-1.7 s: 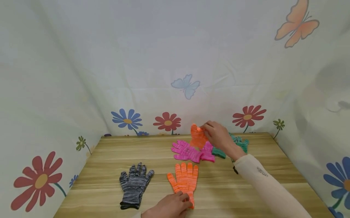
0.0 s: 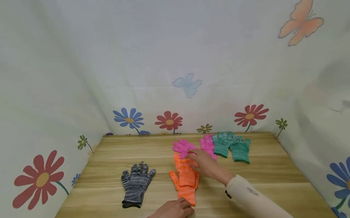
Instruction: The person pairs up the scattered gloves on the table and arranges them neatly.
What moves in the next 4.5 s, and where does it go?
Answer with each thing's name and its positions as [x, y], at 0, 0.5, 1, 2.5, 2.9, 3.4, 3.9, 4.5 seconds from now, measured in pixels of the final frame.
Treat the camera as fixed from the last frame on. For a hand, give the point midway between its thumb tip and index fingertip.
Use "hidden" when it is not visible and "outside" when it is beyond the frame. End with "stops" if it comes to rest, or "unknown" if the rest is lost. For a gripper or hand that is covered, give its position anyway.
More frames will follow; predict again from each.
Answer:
orange knit glove: [185, 170] [186, 170] [185, 174] [184, 178] stops
left hand: [189, 217] [189, 217] [187, 216] [188, 203] [187, 203] [187, 204] [188, 204] [185, 189]
right hand: [183, 161] [185, 185] [186, 186] [184, 175] [183, 173] [182, 170] [183, 171] [189, 179]

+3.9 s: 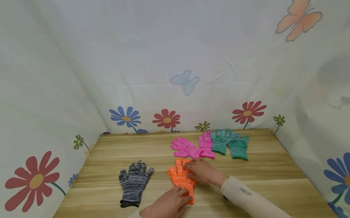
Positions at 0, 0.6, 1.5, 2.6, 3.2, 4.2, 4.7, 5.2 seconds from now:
orange knit glove: [183, 177] [184, 178] [175, 178] [172, 179] stops
orange knit glove: [182, 183] [184, 182] [175, 183] [171, 184] hidden hidden hidden hidden
pink knit glove: [187, 148] [187, 148] [187, 148] [187, 148] [187, 148] [191, 150] [192, 152] [194, 152]
left hand: [186, 202] [183, 188] [171, 188] [170, 174] [179, 156] [186, 149] [183, 150] [187, 147]
right hand: [181, 170] [188, 177] [189, 176] [195, 166] [198, 163] [201, 170] [201, 173] [205, 169]

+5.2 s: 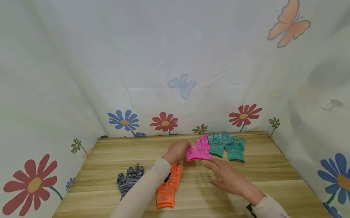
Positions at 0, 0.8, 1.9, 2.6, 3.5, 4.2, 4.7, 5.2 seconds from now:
pink knit glove: [191, 153] [200, 178] [196, 175] [196, 175] [198, 178] [199, 178] stops
left hand: [185, 149] [193, 172] [202, 199] [201, 202] [203, 205] stops
right hand: [202, 170] [209, 166] [196, 172] [194, 173] [196, 172] [198, 176] [200, 165] [198, 150]

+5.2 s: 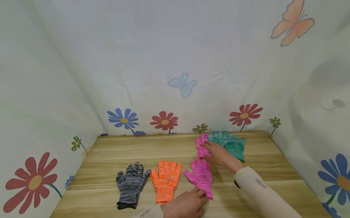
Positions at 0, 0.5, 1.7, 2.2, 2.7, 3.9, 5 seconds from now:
pink knit glove: [202, 147] [203, 147] [202, 148] [202, 148] [202, 141] [208, 158] [201, 165]
right hand: [198, 149] [197, 144] [194, 146] [196, 142] [197, 132] [200, 150] [197, 174]

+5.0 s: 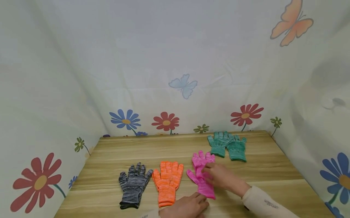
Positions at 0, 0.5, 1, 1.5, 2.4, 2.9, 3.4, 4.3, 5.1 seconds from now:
pink knit glove: [202, 165] [202, 164] [201, 171] [201, 174] [202, 175] [201, 176] [201, 177] [201, 178] [198, 176]
left hand: [203, 210] [202, 211] [202, 210] [202, 211] [204, 202] [206, 204] [207, 207] [178, 181] [170, 179]
right hand: [199, 174] [200, 176] [201, 182] [203, 187] [203, 176] [192, 174] [193, 172] [196, 178] [191, 179]

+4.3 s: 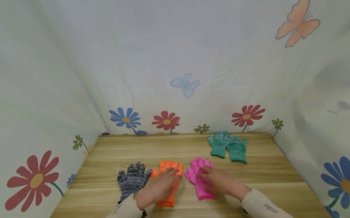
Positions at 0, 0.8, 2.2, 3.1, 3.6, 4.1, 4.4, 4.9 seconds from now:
left hand: [177, 182] [169, 180] [182, 171] [188, 174] [189, 177] [189, 177] stops
right hand: [196, 179] [190, 180] [203, 167] [218, 151] [213, 144] [211, 146] stops

